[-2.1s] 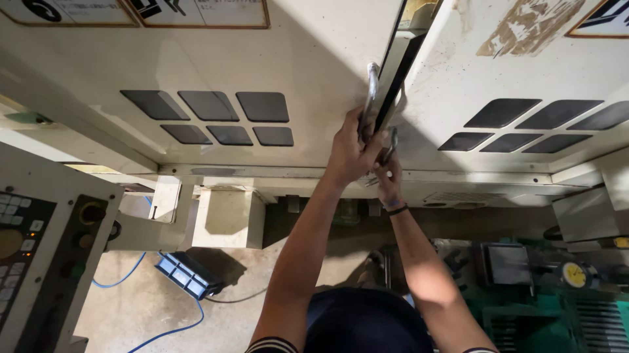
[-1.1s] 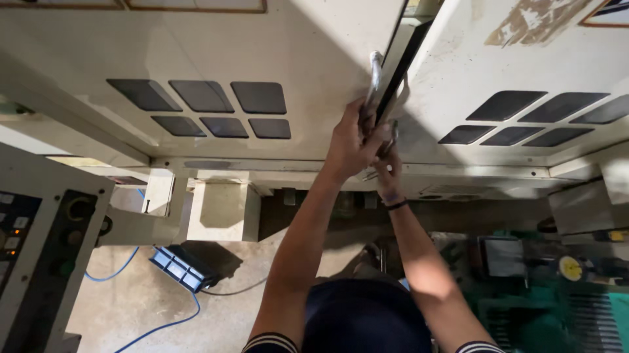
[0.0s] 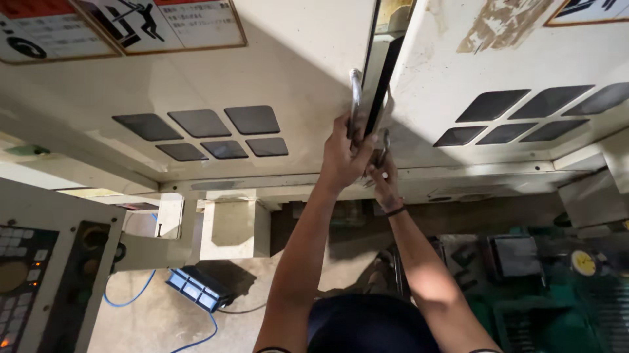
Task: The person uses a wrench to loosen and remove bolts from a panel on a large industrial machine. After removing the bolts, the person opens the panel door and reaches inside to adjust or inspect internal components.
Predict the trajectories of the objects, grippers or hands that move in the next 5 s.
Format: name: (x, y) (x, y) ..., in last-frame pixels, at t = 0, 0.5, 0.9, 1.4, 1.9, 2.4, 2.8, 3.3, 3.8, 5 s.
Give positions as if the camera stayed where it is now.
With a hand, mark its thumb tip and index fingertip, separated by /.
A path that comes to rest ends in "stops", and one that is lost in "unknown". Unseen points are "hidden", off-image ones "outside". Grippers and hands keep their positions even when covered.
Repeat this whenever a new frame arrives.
cream sliding door with six windows and two warning labels: (234, 96) (233, 97) (234, 96) (233, 96) (235, 96) (235, 97) (237, 94) (227, 92) (167, 111) (107, 124)
cream sliding door with six windows and torn sticker residue: (499, 80) (497, 80) (497, 80) (498, 79) (501, 81) (498, 81) (501, 89) (534, 99) (535, 105) (536, 122)
slim metal rod: (371, 181) (370, 183) (370, 182) (369, 182) (371, 182) (370, 183) (373, 183) (391, 190) (415, 190) (446, 182)
left hand: (372, 136)/(354, 114) (372, 135)/(355, 111) (372, 135)/(356, 110) (373, 135)/(356, 110) (375, 137)/(358, 112) (373, 136)/(357, 112) (373, 139)/(361, 116) (359, 140)/(349, 119) (304, 140)/(288, 127) (241, 131)/(220, 136)
right hand: (371, 165)/(371, 153) (370, 164)/(371, 149) (370, 164)/(369, 153) (370, 163)/(371, 152) (371, 165)/(375, 142) (371, 165)/(371, 157) (373, 166)/(370, 162) (390, 172)/(391, 166) (423, 173)/(421, 165) (463, 168)/(470, 160)

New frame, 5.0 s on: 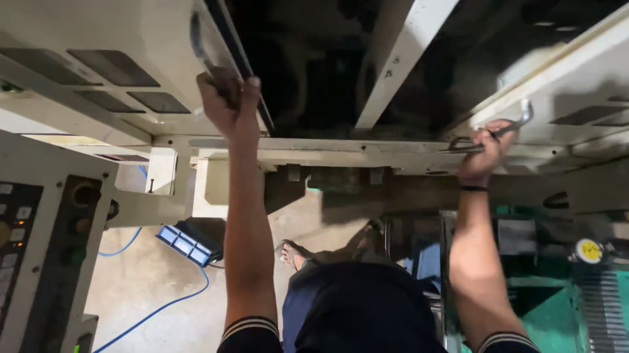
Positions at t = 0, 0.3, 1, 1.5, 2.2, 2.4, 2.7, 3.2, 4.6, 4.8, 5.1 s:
cream sliding door with six windows and two warning labels: (103, 57) (147, 52) (243, 57) (248, 56) (248, 53) (249, 53) (241, 55) (243, 57) (248, 79) stops
cream sliding door with six windows and torn sticker residue: (575, 88) (579, 77) (532, 67) (528, 69) (529, 65) (532, 65) (527, 64) (512, 49) (424, 109) stops
slim metal rod: (464, 150) (438, 149) (391, 152) hidden hidden hidden hidden hidden (373, 157) (373, 160) (380, 160)
left hand: (254, 78)/(231, 82) (305, 83)/(282, 83) (407, 106)/(391, 75) (409, 107)/(394, 79) (409, 108)/(393, 78) (411, 109)/(395, 77) (408, 108)/(390, 78) (404, 110)/(384, 75) unknown
right hand: (485, 135)/(494, 127) (454, 135)/(464, 122) (391, 141)/(399, 128) (385, 144)/(390, 115) (387, 146)/(391, 114) (387, 146)/(391, 115) (384, 145)/(389, 117) (382, 146)/(390, 114) (378, 128)/(377, 131) (373, 133)/(376, 133) (380, 129)/(379, 130)

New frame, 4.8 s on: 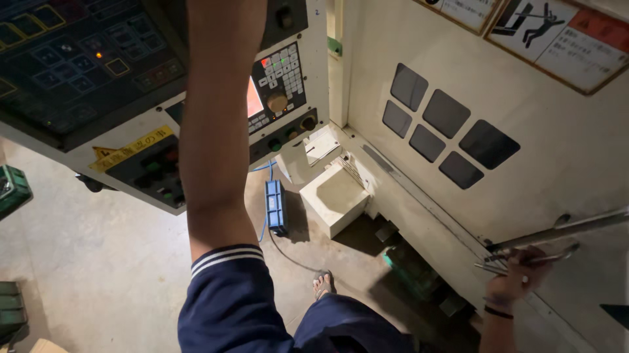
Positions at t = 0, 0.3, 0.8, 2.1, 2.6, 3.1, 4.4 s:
cream sliding door with six windows and two warning labels: (485, 123) (485, 123) (485, 123) (494, 112) (491, 113) (490, 116) (490, 110)
cream sliding door with six windows and torn sticker residue: (595, 289) (596, 293) (595, 289) (601, 288) outside outside outside
right hand: (525, 255)/(523, 257) (532, 259)/(527, 259) (534, 249)/(530, 259) (513, 246)/(533, 239) (511, 250)/(536, 242) (505, 264)/(536, 258) (503, 261)/(526, 254)

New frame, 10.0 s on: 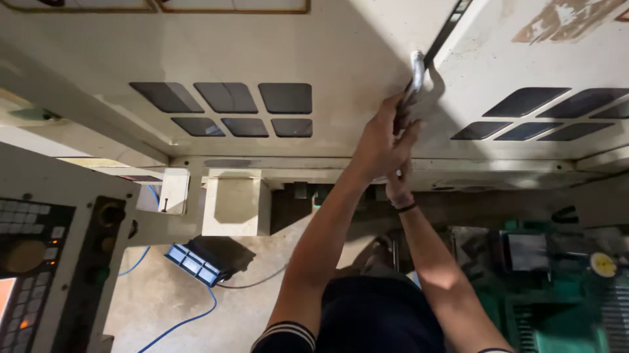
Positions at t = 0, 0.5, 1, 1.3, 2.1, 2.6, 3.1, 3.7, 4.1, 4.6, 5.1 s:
cream sliding door with six windows and two warning labels: (265, 76) (259, 80) (238, 83) (200, 92) (95, 98) (61, 73) (35, 47) (21, 28) (28, 34) (16, 35) (17, 33)
cream sliding door with six windows and torn sticker residue: (526, 78) (527, 80) (549, 96) (563, 106) (547, 113) (540, 147) stops
slim metal rod: hidden (384, 178) (408, 180) (433, 185) (497, 181) hidden hidden hidden hidden outside hidden
shiny machined metal rod: hidden hidden hidden hidden hidden hidden hidden hidden (330, 9) (327, 16) (300, 17)
left hand: (420, 124)/(406, 93) (417, 122)/(405, 90) (392, 120)/(381, 101) (350, 115)/(337, 110) (190, 96)/(176, 104) (137, 79)/(123, 85) (125, 74)/(107, 80) (139, 79)/(113, 81) (145, 73)/(126, 81) (141, 71)/(126, 82) (145, 74)/(125, 82)
right hand: (388, 162)/(396, 138) (389, 162)/(397, 134) (408, 163)/(409, 152) (442, 165)/(446, 159) (519, 160)/(530, 155) (426, 200)/(424, 193) (304, 123)/(305, 123) (305, 12)/(301, 7) outside outside outside

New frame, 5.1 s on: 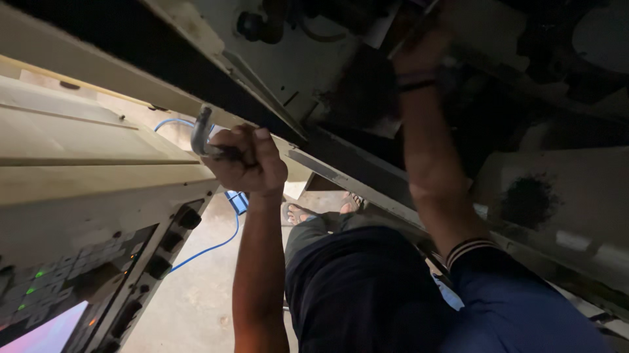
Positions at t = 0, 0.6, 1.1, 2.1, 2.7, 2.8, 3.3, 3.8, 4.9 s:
cream sliding door with six windows and two warning labels: (138, 80) (129, 79) (149, 29) (152, 21) (168, 75) (174, 115) (263, 157) (369, 175) (462, 221)
shiny machined metal rod: (415, 29) (405, 42) (398, 50) hidden (387, 156) (422, 173) (538, 308) outside outside
left hand: (258, 128)/(239, 140) (261, 129)/(245, 144) (263, 127)/(242, 130) (259, 124)/(244, 135) (255, 112)/(239, 112) (251, 121)/(236, 123) (342, 169)/(325, 168) (468, 195)/(461, 179) (483, 200)/(460, 183)
right hand: (443, 12)/outside (426, 12)/(431, 9) (410, 15)/(413, 4) outside (388, 147)/(385, 148) (419, 179)/(409, 162) (522, 305)/(522, 289) outside/(575, 349) outside

